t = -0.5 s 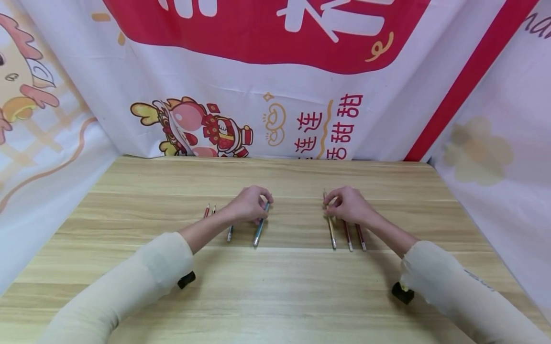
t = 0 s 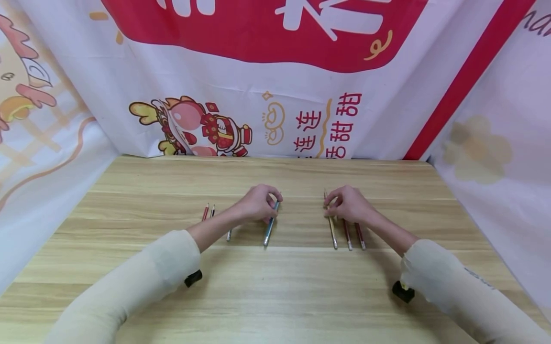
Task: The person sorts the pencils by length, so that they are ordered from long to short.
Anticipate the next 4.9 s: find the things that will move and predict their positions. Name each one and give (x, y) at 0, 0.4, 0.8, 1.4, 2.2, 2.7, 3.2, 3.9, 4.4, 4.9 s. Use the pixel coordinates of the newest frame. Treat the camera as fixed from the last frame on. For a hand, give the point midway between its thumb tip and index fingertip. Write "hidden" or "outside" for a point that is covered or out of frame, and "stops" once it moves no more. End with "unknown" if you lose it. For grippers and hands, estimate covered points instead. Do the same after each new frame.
longer blue pencil: (271, 225) (279, 223) (282, 224) (289, 223) (299, 224) (305, 224) (309, 225) (311, 225) stops
left hand: (275, 209) (282, 208) (286, 209) (292, 208) (301, 209) (306, 210) (310, 210) stops

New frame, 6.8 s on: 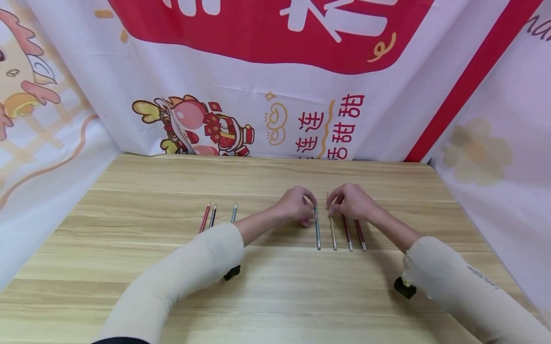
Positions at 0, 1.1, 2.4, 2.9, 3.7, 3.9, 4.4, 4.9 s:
left hand: (311, 211) (265, 203) (218, 196) (204, 198) (196, 202) (195, 202) (191, 200) (189, 201)
right hand: (323, 208) (291, 205) (253, 210) (231, 210) (202, 209) (199, 209) (193, 219) (194, 218)

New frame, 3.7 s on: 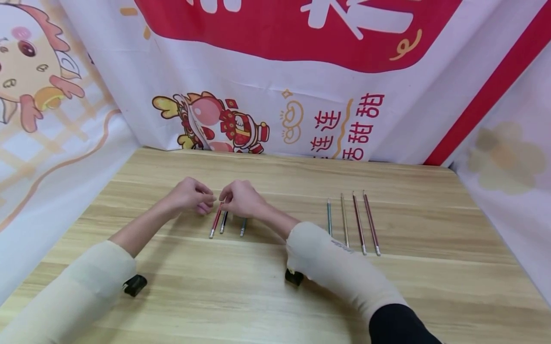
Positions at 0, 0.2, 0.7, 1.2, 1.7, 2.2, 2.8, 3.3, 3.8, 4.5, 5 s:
short red pencil: (216, 220) (216, 220) (213, 221) (214, 222) (218, 225) (215, 224) (223, 222) (228, 211) (248, 211) (263, 212) (275, 215)
left hand: (211, 198) (210, 197) (206, 196) (203, 197) (202, 197) (201, 196) (200, 195) (207, 194) (217, 194) (231, 198) (239, 203)
right hand: (216, 204) (214, 205) (207, 214) (209, 213) (209, 213) (211, 210) (210, 207) (220, 201) (236, 199) (252, 201) (264, 203)

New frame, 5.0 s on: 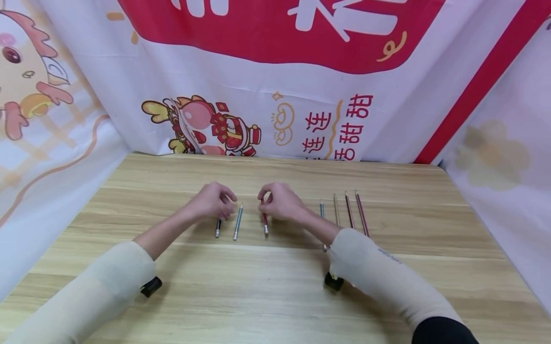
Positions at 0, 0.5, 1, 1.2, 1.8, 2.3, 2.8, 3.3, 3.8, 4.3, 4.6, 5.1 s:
short red pencil: (264, 217) (279, 217) (286, 218) (289, 219) (301, 221) (308, 225) (312, 227) (314, 230) stops
short teal pencil: (238, 222) (238, 222) (241, 222) (241, 222) (239, 221) (246, 220) (255, 221) (264, 222) (272, 223) (279, 224) (281, 225) (287, 227)
left hand: (231, 206) (239, 211) (241, 213) (241, 213) (241, 213) (247, 213) (256, 211) (265, 210) (272, 210) (279, 212) (282, 213) (288, 215)
right hand: (256, 205) (269, 206) (277, 207) (279, 207) (292, 208) (299, 212) (302, 214) (304, 217) stops

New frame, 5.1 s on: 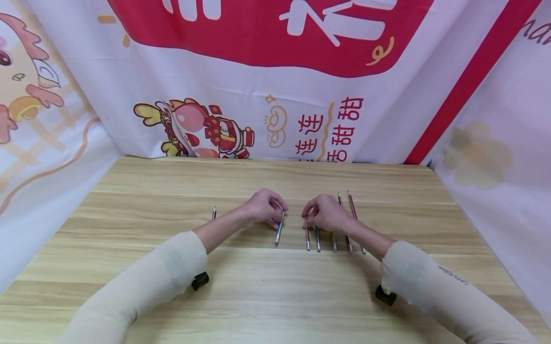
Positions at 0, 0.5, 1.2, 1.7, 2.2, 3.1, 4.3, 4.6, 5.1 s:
short teal pencil: (280, 226) (285, 228) (291, 229) (294, 231) stops
left hand: (282, 216) (286, 218) (293, 219) (294, 220) (294, 221) (293, 221) (267, 213) (255, 212) (232, 205)
right hand: (298, 221) (298, 221) (299, 221) (299, 220) (298, 220) (299, 219) (288, 222) stops

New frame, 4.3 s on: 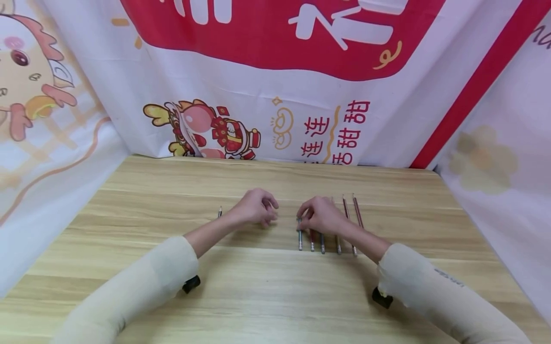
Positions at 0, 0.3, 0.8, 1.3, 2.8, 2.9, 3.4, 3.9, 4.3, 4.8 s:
short black pencil: (220, 213) (220, 213) (220, 213) (220, 213) (223, 220) (223, 220) (226, 218) (231, 219) (240, 220) (254, 222)
left hand: (273, 214) (260, 212) (238, 206) (221, 210) (222, 214) (223, 213) (227, 211) (233, 212) (240, 213) (251, 214)

